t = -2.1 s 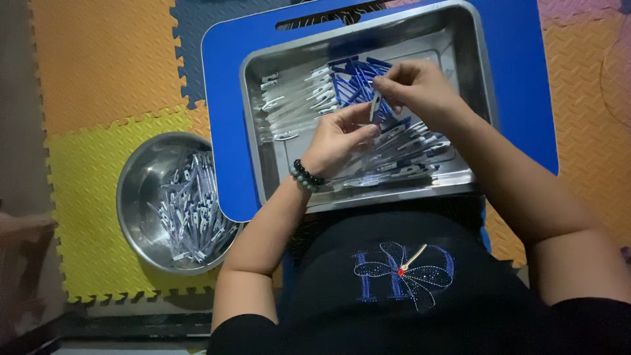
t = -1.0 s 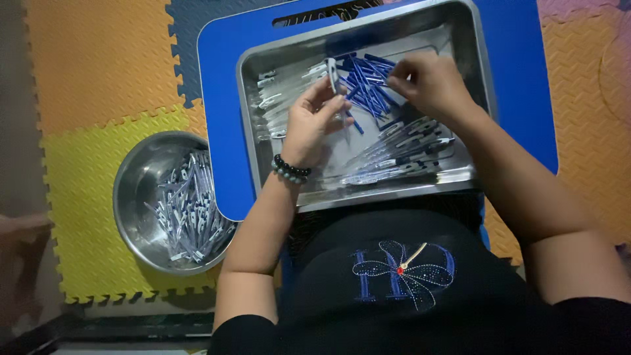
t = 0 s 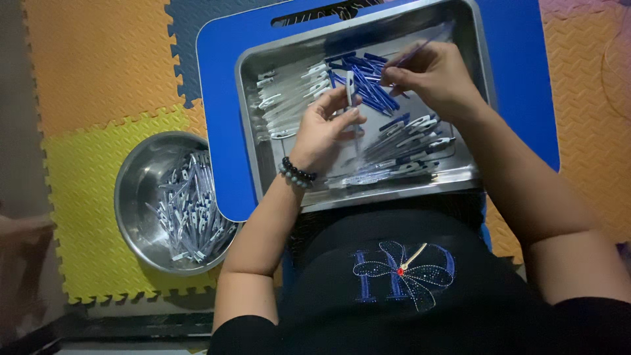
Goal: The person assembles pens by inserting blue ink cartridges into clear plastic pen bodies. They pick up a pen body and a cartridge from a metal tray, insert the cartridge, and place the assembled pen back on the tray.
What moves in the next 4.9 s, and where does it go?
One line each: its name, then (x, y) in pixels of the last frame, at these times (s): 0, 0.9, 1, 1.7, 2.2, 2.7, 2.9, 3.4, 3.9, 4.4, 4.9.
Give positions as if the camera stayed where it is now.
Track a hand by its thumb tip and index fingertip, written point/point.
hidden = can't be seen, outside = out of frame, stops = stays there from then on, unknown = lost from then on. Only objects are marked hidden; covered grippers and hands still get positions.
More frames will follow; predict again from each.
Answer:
clear pen body with white clip: (353, 106) (358, 111) (358, 112) (354, 109) (361, 112) (373, 130) (372, 138) (359, 123) (359, 127) (356, 127) (294, 74)
thin blue ink cartridge: (406, 56) (399, 92) (400, 92) hidden hidden hidden (415, 38) (397, 62) (382, 84) (386, 67) (399, 57)
left hand: (356, 112)/(352, 87) (362, 116)/(357, 90) (363, 114)/(359, 91) (362, 106)/(354, 86) (365, 116)/(364, 89) (375, 136)/(382, 112) (374, 140)/(381, 118) (364, 107)/(367, 98) (365, 115)/(372, 111) (365, 113)/(370, 110) (298, 71)/(295, 69)
right hand: (389, 74)/(387, 67) (365, 106)/(371, 93) (363, 105)/(370, 96) (360, 100)/(366, 107) (378, 81)/(375, 63) (392, 57)/(388, 63) (428, 22)/(422, 27) (373, 79)/(363, 106) (389, 65)/(376, 70) (385, 76)/(378, 81) (439, 26)/(435, 17)

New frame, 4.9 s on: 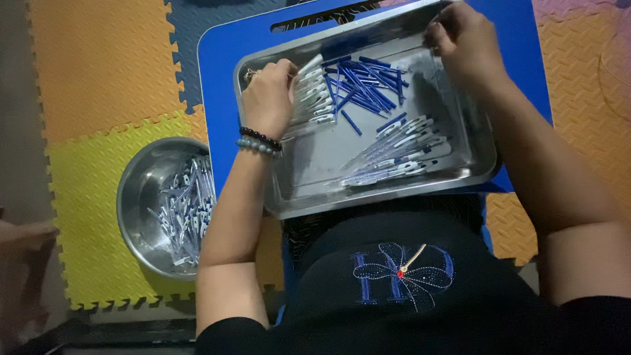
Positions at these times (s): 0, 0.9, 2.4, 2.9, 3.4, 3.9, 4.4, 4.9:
clear pen body with white clip: hidden (379, 140) (354, 112) (349, 111) (368, 126) (371, 137) (366, 136) (366, 136)
thin blue ink cartridge: (395, 61) (421, 41) (387, 100) (395, 83) (364, 77) (390, 61) (416, 46) (385, 62)
left hand: (296, 76)/(294, 75) (358, 145)/(363, 152) (362, 114)/(352, 96) (354, 112)/(348, 91) (372, 131)/(371, 109) (374, 141)/(379, 121) (371, 139)/(374, 121) (369, 133)/(368, 104)
right hand: (434, 30)/(430, 22) (392, 58)/(396, 49) (357, 103)/(363, 98) (362, 91)/(372, 70) (368, 82)/(371, 90) (397, 50)/(384, 56) (430, 27)/(417, 27) (381, 68)/(373, 79)

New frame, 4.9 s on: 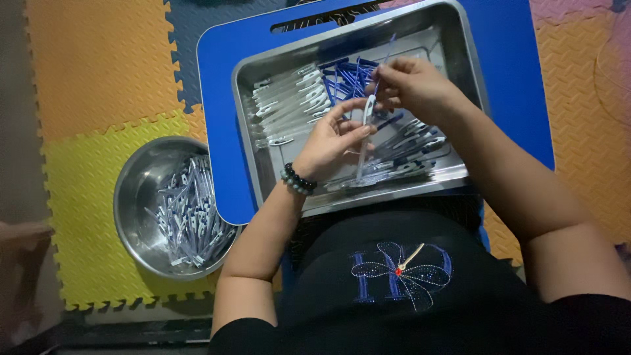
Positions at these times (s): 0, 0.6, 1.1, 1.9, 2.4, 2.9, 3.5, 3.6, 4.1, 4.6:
clear pen body with white clip: (365, 136) (344, 129) (323, 119) (288, 115) hidden hidden hidden hidden hidden hidden
clear pen body with white clip: hidden hidden hidden hidden (387, 147) (365, 119) (355, 105) stops
thin blue ink cartridge: (385, 63) (372, 105) (389, 83) (425, 39) (425, 35) (432, 36) (398, 68) (396, 79) (396, 88) (390, 92)
left hand: (368, 133)/(367, 104) (357, 107)/(358, 111) (328, 95)/(326, 79) (337, 122)/(343, 117) (382, 151)/(377, 150) (367, 136)/(370, 102) (353, 114)/(352, 90) (354, 112)/(355, 90) stops
right hand: (380, 68)/(372, 79) (368, 92)/(365, 101) (381, 80)/(374, 83) (424, 35)/(411, 42) (424, 31)/(410, 42) (405, 48)/(408, 52) (368, 87)/(370, 78) (366, 88)/(373, 79) (357, 100)/(368, 89) (356, 101)/(366, 94)

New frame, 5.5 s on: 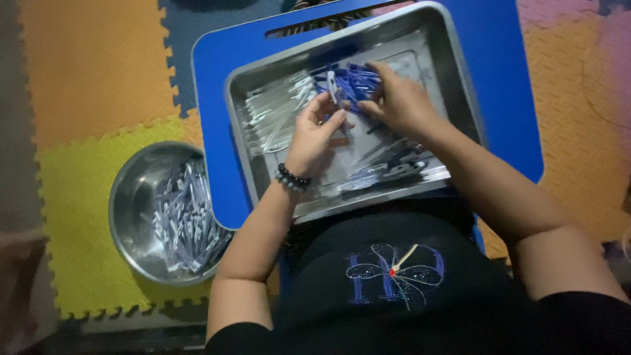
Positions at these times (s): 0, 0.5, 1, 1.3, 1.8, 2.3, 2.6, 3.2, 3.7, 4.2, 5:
clear pen body with white clip: (339, 105) (369, 128) (367, 132) (375, 130) (364, 129) (364, 130) (362, 125) (357, 130) (357, 135) (349, 140) (341, 140)
thin blue ink cartridge: (380, 81) (379, 74) (377, 75) (386, 78) (377, 76) (375, 74) (373, 73) (370, 78) (384, 71) (399, 45) (388, 57)
left hand: (345, 114)/(339, 94) (378, 129)/(377, 102) (371, 134)/(370, 110) (379, 131)/(381, 110) (368, 129)/(367, 111) (366, 135)/(367, 116) (363, 134)/(371, 121) (360, 136)/(368, 127) (360, 142)/(364, 127) (350, 143)/(348, 103) (352, 132)/(350, 126)
right hand: (364, 101)/(367, 65) (370, 82)/(378, 83) (368, 82)/(374, 87) (382, 82)/(385, 86) (369, 84)/(372, 88) (366, 79)/(369, 89) (367, 77)/(381, 94) (363, 86)/(371, 100) (387, 34)/(392, 49) (420, 17)/(417, 24) (396, 35)/(393, 42)

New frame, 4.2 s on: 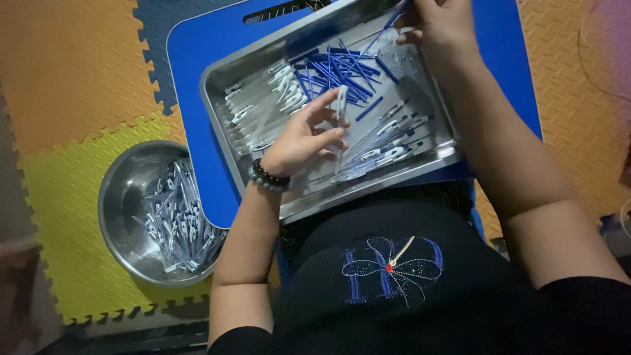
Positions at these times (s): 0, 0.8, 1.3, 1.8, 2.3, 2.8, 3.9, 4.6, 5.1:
clear pen body with white clip: (341, 128) (333, 129) (330, 121) (328, 128) (300, 134) (266, 89) hidden hidden hidden
thin blue ink cartridge: (389, 24) (378, 37) (344, 79) (353, 106) hidden hidden hidden hidden hidden
left hand: (342, 132)/(338, 89) (344, 121)/(342, 113) (339, 113)/(336, 106) (335, 110)/(337, 97) (320, 107)/(326, 99) (263, 95)/(271, 86) (346, 202)/(349, 188) (350, 207)/(347, 192) (353, 159)/(360, 139)
right hand: outside (386, 13)/(383, 20) (348, 64)/(342, 68) (342, 83)/(337, 96) (347, 92)/(342, 99) (412, 12)/(405, 11) (405, 108)/(412, 109) (407, 134)/(401, 122) (376, 137)/(378, 131)

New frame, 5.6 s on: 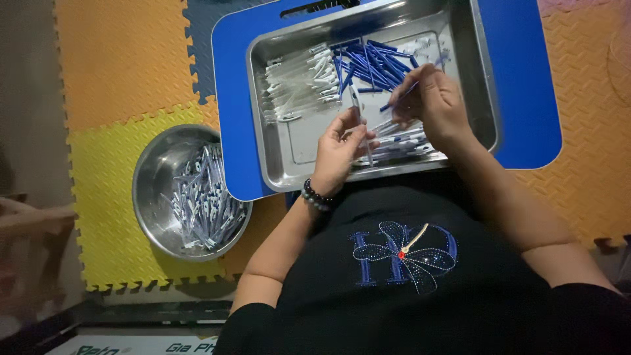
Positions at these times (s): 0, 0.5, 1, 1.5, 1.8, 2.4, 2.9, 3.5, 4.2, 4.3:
clear pen body with white clip: (362, 122) (366, 129) (368, 130) (370, 131) (369, 132) (367, 129) (368, 130) (364, 129) (374, 136) (376, 140)
thin blue ink cartridge: (414, 85) (403, 104) (407, 104) (409, 105) (405, 108) (404, 104) (402, 100) (396, 84) (389, 69) (389, 67)
left hand: (362, 127)/(358, 111) (368, 133)/(367, 115) (367, 134)/(369, 115) (370, 134)/(372, 117) (369, 137)/(371, 119) (365, 134)/(365, 114) (368, 138)/(367, 115) (365, 134)/(362, 111) (374, 142)/(376, 117) (377, 145)/(378, 122)
right hand: (428, 64)/(401, 89) (373, 124)/(378, 115) (374, 119)/(381, 110) (373, 120)/(382, 110) (372, 124)/(381, 111) (378, 106)/(389, 70) (375, 121)/(378, 107) (372, 103)/(376, 52) (376, 75)/(371, 85) (392, 49)/(384, 61)

